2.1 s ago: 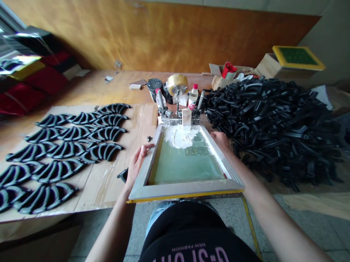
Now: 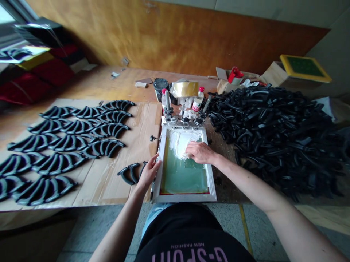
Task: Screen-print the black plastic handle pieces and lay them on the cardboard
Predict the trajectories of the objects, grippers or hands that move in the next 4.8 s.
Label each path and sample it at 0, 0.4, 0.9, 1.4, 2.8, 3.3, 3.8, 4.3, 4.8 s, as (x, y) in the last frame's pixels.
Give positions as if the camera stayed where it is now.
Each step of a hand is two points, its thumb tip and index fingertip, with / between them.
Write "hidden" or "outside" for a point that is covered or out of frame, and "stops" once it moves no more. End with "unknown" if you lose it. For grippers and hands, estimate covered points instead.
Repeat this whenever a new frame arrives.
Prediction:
yellow-edged screen printing frame: (185, 163) (184, 163) (192, 128) (175, 131) (186, 165) (185, 162) (185, 163) (193, 135) (190, 127)
small wooden squeegee: (188, 151) (187, 140) (192, 117) (192, 117) (192, 117) (186, 147) (188, 148) (189, 114) (189, 114)
black plastic handle: hidden hidden (188, 150) (127, 174) (118, 180) stops
black plastic handle: hidden hidden hidden hidden hidden hidden hidden (188, 150) (166, 161)
left hand: (161, 161)/(159, 155) (161, 160)/(158, 154) (149, 126)/(154, 124) (145, 170)/(151, 176) (155, 150)/(159, 150) (163, 160)/(160, 154) (162, 159)/(159, 153) (145, 126)/(154, 125) (171, 163)/(176, 166)
right hand: (189, 153)/(187, 156) (185, 144)/(182, 139) (203, 139)/(204, 137) (203, 158)/(201, 158) (212, 134)/(212, 130) (187, 148)/(186, 149) (186, 151)/(184, 149) (208, 135)/(208, 132) (181, 164)/(181, 162)

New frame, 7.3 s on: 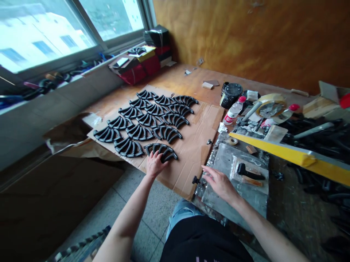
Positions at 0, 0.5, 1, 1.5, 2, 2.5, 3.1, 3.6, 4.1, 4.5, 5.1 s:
yellow-edged screen printing frame: (290, 153) (290, 153) (312, 181) (317, 186) (324, 178) (291, 200) (247, 191) (248, 191) (272, 205) (299, 169) (291, 161)
small wooden squeegee: (275, 135) (275, 135) (275, 135) (275, 135) (275, 135) (275, 135) (266, 157) (257, 172) (269, 145) (276, 136) (276, 136)
black plastic handle: (250, 173) (249, 173) (280, 188) (269, 183) (260, 178) hidden hidden hidden hidden (272, 182) (243, 181)
left hand: (168, 162)/(163, 155) (179, 156)/(173, 147) (243, 143)/(242, 143) (249, 142)/(247, 143) (250, 137)/(247, 140) (241, 153)/(236, 157) (221, 169)/(215, 160) (221, 169)/(215, 161) (232, 161)/(227, 159) (248, 147)/(242, 146) unknown
right hand: (204, 176)/(200, 168) (242, 179)/(239, 167) unknown

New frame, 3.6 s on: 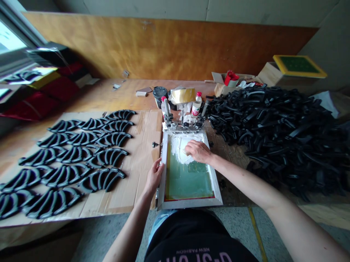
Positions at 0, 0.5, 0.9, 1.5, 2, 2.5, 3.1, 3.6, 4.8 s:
yellow-edged screen printing frame: (189, 168) (191, 170) (191, 137) (185, 135) (185, 135) (189, 133) (188, 168) (188, 168) (191, 137)
small wooden squeegee: (188, 151) (188, 127) (189, 119) (189, 119) (189, 119) (189, 119) (189, 132) (188, 157) (193, 123)
black plastic handle: hidden hidden (191, 153) (170, 164) (147, 176) stops
black plastic handle: hidden hidden hidden (253, 168) (198, 148) (184, 155) hidden hidden (189, 153)
left hand: (164, 164)/(162, 159) (155, 154)/(160, 153) (157, 138)/(163, 138) unknown
right hand: (190, 155)/(189, 158) (192, 129)/(191, 118) (194, 154)/(194, 150) (243, 160)/(243, 161) (202, 152)/(202, 152) (185, 160)/(182, 153) (193, 136)/(191, 127) (190, 158)/(188, 160) (194, 156)/(192, 152)

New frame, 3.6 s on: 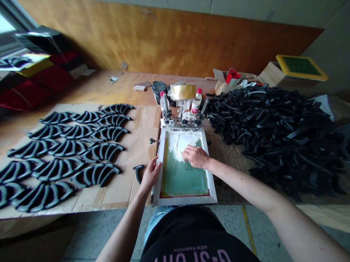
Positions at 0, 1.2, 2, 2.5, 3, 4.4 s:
yellow-edged screen printing frame: (184, 166) (189, 134) (164, 131) (180, 125) (184, 165) (188, 148)
small wooden squeegee: (185, 155) (193, 120) stops
black plastic handle: hidden (186, 151) (133, 176) (135, 176) (138, 177) (138, 177)
left hand: (161, 163)/(159, 158) (152, 134)/(157, 132) (141, 180)/(136, 189) (146, 128)/(153, 134) (156, 158)/(158, 155) (142, 140)/(152, 137)
right hand: (187, 155)/(185, 157) (191, 154)/(190, 149) unknown

